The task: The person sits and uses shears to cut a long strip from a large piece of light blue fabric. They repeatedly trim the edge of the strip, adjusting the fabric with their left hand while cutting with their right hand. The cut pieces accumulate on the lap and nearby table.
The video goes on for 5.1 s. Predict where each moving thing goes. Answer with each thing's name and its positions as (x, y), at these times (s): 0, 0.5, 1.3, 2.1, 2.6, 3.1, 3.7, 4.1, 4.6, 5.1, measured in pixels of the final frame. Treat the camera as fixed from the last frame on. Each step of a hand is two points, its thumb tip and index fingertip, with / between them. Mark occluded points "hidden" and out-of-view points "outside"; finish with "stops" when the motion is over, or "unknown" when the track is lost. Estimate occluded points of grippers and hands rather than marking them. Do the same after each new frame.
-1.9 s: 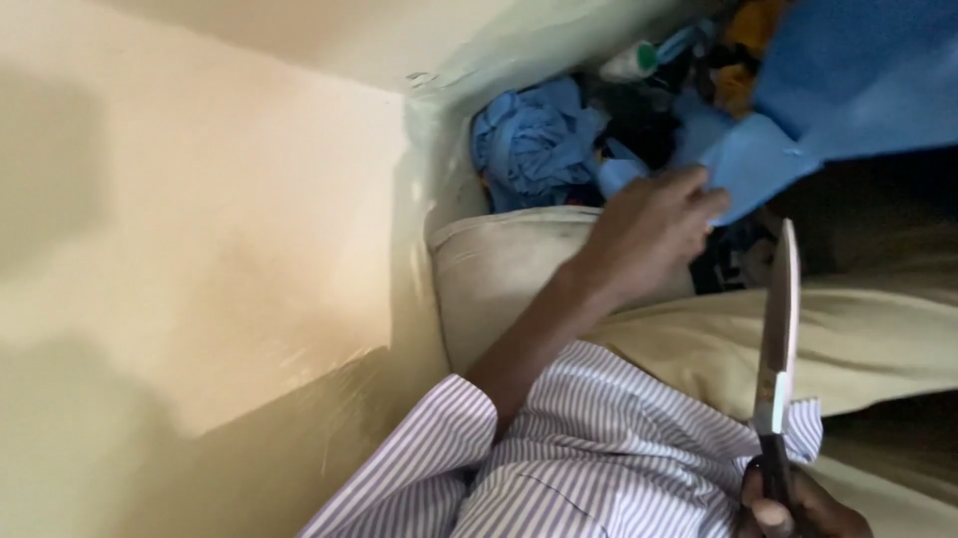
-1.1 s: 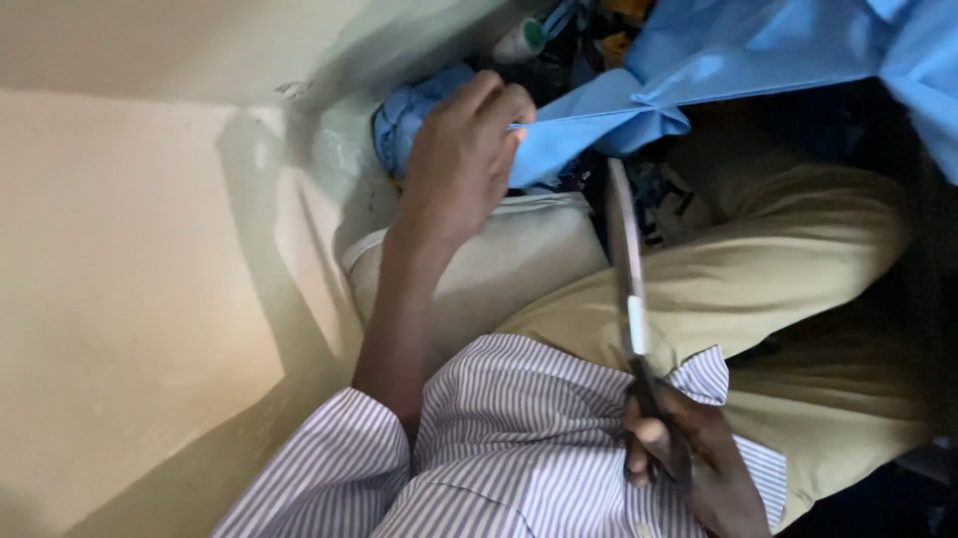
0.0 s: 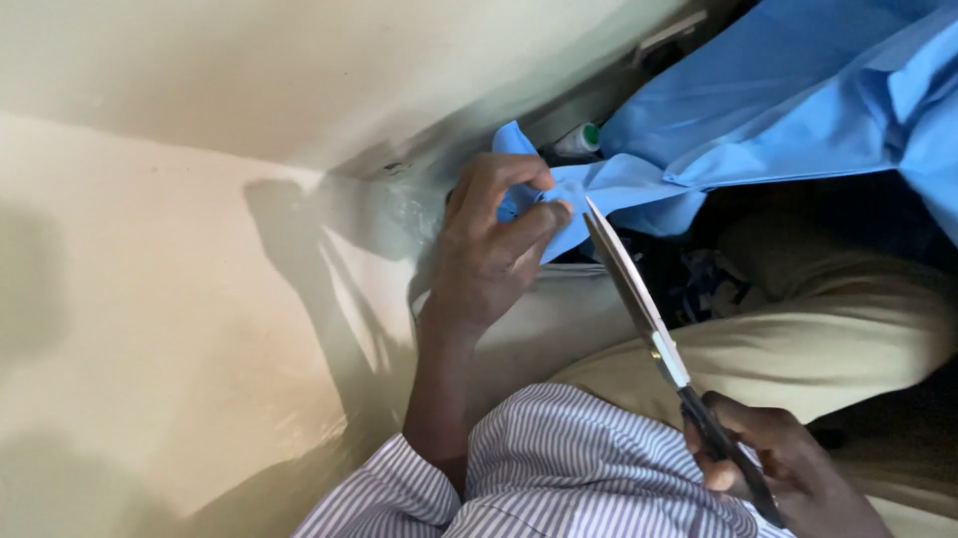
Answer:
black-handled tailor's shears: (666, 356) (680, 350) (680, 356) (685, 381) (682, 392) (709, 409) (687, 374) (704, 379) (682, 373) (739, 415)
large light blue fabric: (756, 120) (733, 130) (809, 149) (828, 159) (850, 153) (863, 163) (826, 173) (815, 184) (801, 175) (851, 208)
left hand: (561, 198)/(549, 220) (570, 203)/(562, 218) (651, 201)/(628, 173) (656, 205)/(655, 216) (668, 208)/(672, 221) (670, 198)/(673, 192) (637, 206)/(645, 211) (633, 205)/(640, 232) (629, 205)/(624, 227) (733, 260)/(704, 249)
right hand: (709, 473)/(697, 467) (717, 461)/(719, 465) (685, 453)/(666, 463) (723, 515)/(665, 493) (696, 532)/(659, 506) (713, 527)/(687, 525) (700, 487)/(673, 478) (711, 496)/(701, 486) (696, 489)/(689, 493) (736, 528)/(688, 511)

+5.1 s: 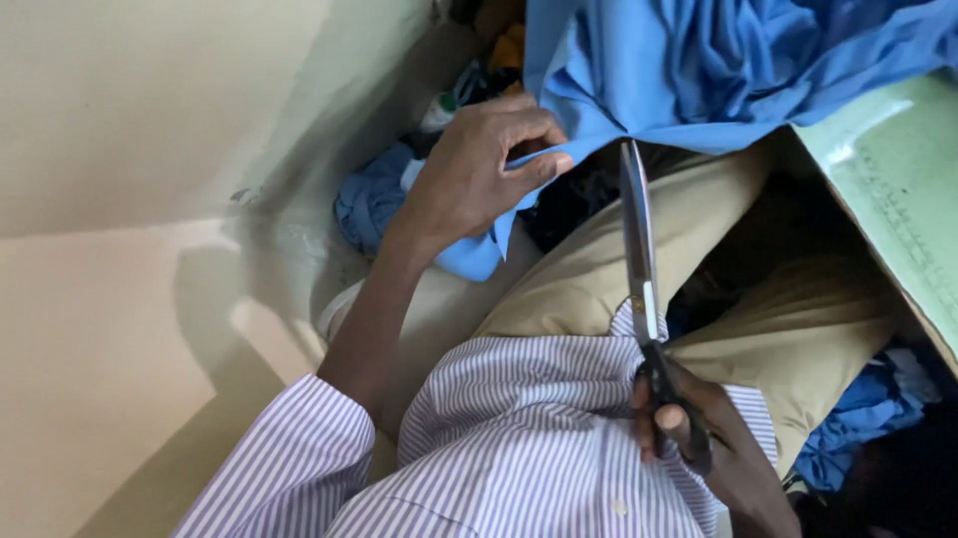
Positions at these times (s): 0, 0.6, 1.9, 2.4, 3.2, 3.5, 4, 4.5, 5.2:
black-handled tailor's shears: (644, 306) (633, 307) (779, 314) (624, 305) (648, 298) (651, 310) (700, 334) (680, 329) (657, 322)
large light blue fabric: (651, 75) (678, 66) (893, 36) (728, 96) (725, 89) (752, 86) (778, 88) (786, 85) (774, 51)
left hand: (570, 159)/(554, 161) (601, 135)/(586, 154) (660, 163)/(638, 176) (545, 138)/(556, 130) (535, 120)/(545, 154) (558, 158)/(568, 146) (663, 167)/(617, 176) (687, 133)/(682, 140) (652, 126)/(624, 157)
right hand: (664, 408)/(632, 411) (669, 418)/(614, 415) (768, 428)/(706, 422) (638, 402)/(623, 419) (663, 420)/(664, 404) (672, 425)/(666, 415) (720, 436)/(665, 433) (720, 440)/(643, 431) (661, 423)/(652, 435)

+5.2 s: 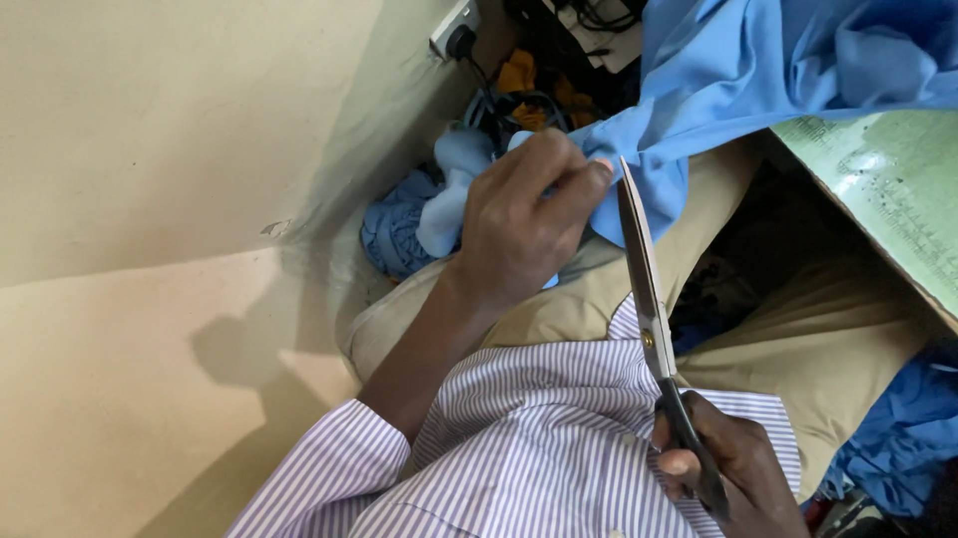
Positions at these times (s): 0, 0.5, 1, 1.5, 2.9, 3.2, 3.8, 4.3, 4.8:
black-handled tailor's shears: (656, 341) (703, 356) (673, 338) (580, 314) (653, 319) (637, 320) (636, 330) (639, 321) (722, 322)
large light blue fabric: (711, 82) (792, 28) (715, 42) (637, 82) (682, 85) (706, 81) (703, 92) (705, 83) (794, 26)
left hand: (609, 157)/(586, 188) (626, 182)/(626, 178) (506, 171)/(506, 155) (469, 185)/(474, 170) (571, 165)/(574, 161) (576, 163)/(576, 146) (593, 175)/(596, 180) (598, 166)/(587, 174) (633, 163)/(633, 153)
right hand: (660, 443)/(658, 456) (709, 463)/(671, 469) (670, 438)/(660, 460) (616, 412)/(603, 413) (671, 413)/(654, 425) (666, 416)/(619, 423) (668, 439)/(618, 432) (636, 411)/(633, 431) (725, 424)/(682, 420)

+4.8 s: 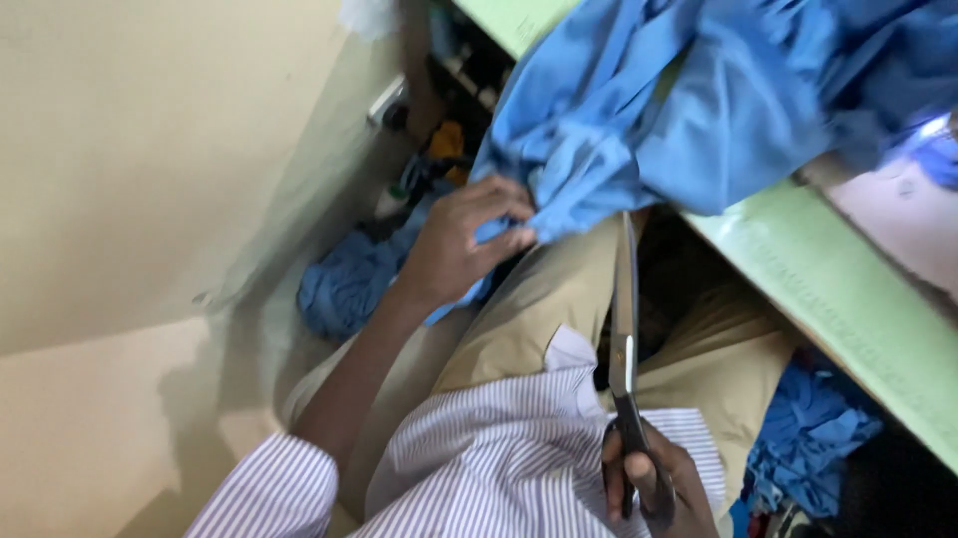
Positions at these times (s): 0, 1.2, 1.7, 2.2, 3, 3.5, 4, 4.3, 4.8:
black-handled tailor's shears: (623, 362) (539, 373) (522, 356) (540, 347) (701, 343) (538, 367) (539, 364) (551, 362) (558, 367)
large light blue fabric: (629, 127) (594, 204) (589, 213) (582, 219) (532, 211) (547, 181) stops
left hand: (528, 232)/(528, 223) (396, 224)/(408, 220) (399, 231)/(418, 238) (412, 226)/(418, 229) (452, 205)/(403, 204) (470, 235)/(462, 231) (465, 237)/(465, 243) (478, 237)/(464, 254) (465, 227)/(459, 233)
right hand: (634, 456)/(604, 458) (565, 464)/(555, 476) (559, 460)/(549, 450) (569, 438)/(579, 439) (722, 454)/(693, 451) (569, 453)/(554, 466) (578, 462)/(553, 463) (568, 468)/(568, 461) (576, 457)/(586, 471)

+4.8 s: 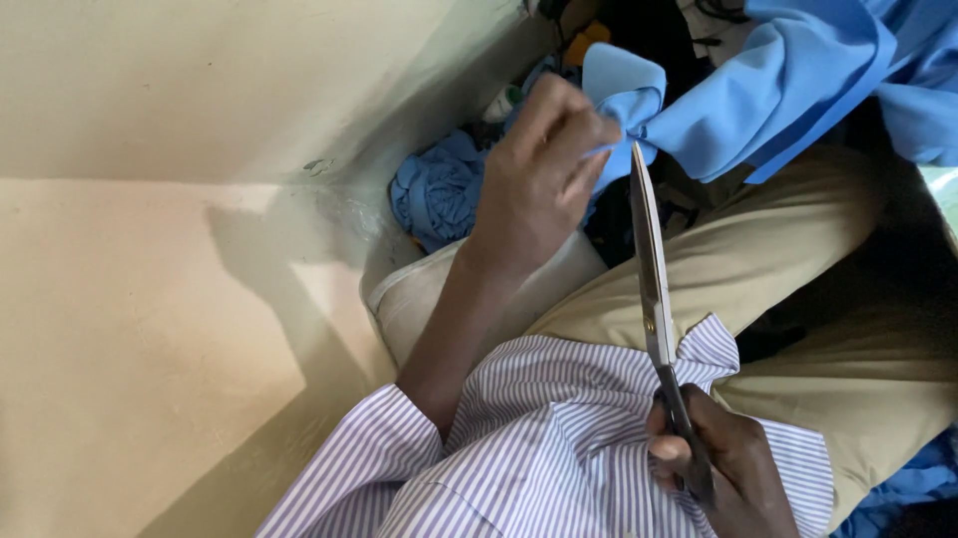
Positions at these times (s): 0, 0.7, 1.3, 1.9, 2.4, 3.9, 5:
black-handled tailor's shears: (659, 329) (920, 368) (734, 325) (649, 340) (652, 338) (710, 357) (699, 340)
large light blue fabric: (771, 82) (847, 78) (845, 75) (814, 110) (789, 124) (820, 117) (844, 107)
left hand: (616, 135)/(612, 139) (603, 97)/(613, 127) (604, 163)/(617, 100) (570, 168)/(599, 152) (588, 161)/(601, 154) (699, 206)/(679, 172) (737, 172)/(727, 182)
right hand: (656, 431)/(653, 444) (884, 499)/(791, 449) (709, 408)/(673, 419) (659, 450)/(638, 449) (663, 441)/(640, 444) (702, 454)/(672, 457) (690, 428)/(652, 447)

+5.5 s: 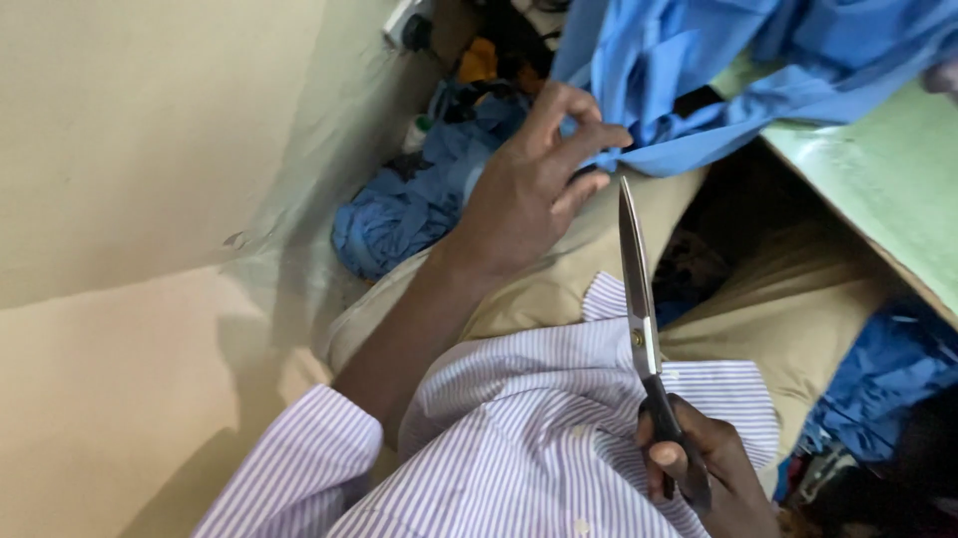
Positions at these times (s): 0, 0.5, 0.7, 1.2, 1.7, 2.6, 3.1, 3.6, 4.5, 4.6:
black-handled tailor's shears: (644, 341) (714, 346) (687, 341) (689, 315) (624, 319) (558, 317) (569, 296) (612, 278) (600, 303) (600, 302)
large light blue fabric: (674, 82) (648, 6) outside outside outside (646, 75) (617, 101) (598, 100) (639, 80) (640, 82)
right hand: (659, 440)/(641, 449) (706, 441)/(668, 442) (687, 426)/(649, 437) (684, 406)/(653, 417) (629, 421)/(613, 426) (585, 410)/(573, 405) (596, 403)/(596, 386) (643, 380)/(653, 368) (625, 390)/(593, 400) (627, 391)/(589, 399)

